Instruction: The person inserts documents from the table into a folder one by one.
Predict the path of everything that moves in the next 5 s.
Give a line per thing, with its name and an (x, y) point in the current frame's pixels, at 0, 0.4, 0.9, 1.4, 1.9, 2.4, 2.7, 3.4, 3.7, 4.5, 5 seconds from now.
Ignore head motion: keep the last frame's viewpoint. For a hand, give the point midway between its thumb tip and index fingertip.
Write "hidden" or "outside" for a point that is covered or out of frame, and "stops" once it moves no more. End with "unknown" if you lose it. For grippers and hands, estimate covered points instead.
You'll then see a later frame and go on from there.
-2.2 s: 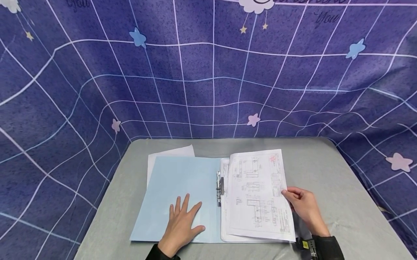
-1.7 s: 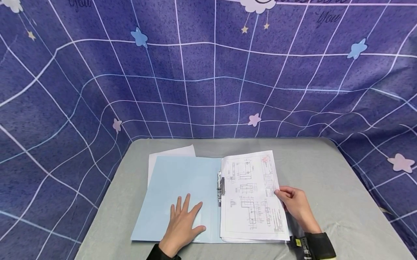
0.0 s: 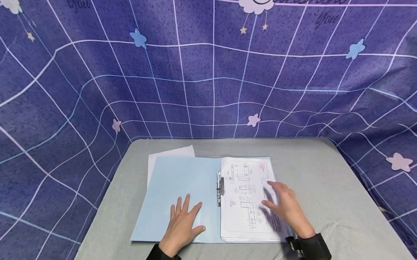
right hand: (262, 192) (250, 202) (250, 206) stops

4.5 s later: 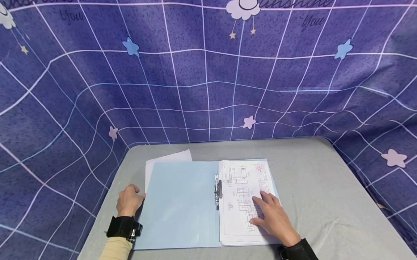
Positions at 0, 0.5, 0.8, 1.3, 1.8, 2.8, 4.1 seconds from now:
printed text sheet: (166, 158) (166, 158) (166, 158) (164, 158) (163, 158) (132, 176) (165, 163)
left hand: (137, 194) (139, 193) (140, 193) (140, 194) (140, 193) (102, 173) (127, 167)

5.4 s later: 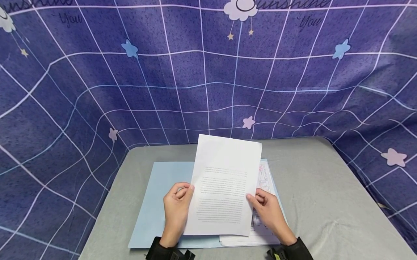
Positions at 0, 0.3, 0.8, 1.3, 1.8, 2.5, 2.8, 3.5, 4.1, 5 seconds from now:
printed text sheet: (223, 186) (223, 188) (241, 192) (257, 191) (266, 196) (258, 195) (253, 195) (248, 199) stops
left hand: (187, 187) (188, 187) (199, 200) (205, 219) (207, 227) (206, 227) unknown
right hand: (243, 195) (244, 196) (260, 189) (277, 191) (285, 196) (277, 194) (271, 194) (266, 195) (265, 195) (249, 204)

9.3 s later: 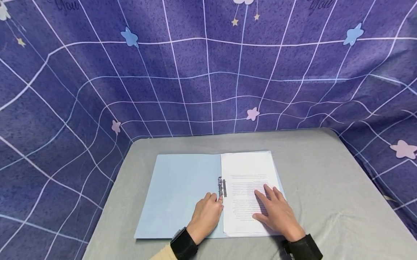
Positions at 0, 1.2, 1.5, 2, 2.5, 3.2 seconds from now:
left hand: (217, 201) (218, 203) (220, 205) (203, 198) (149, 191) (149, 188)

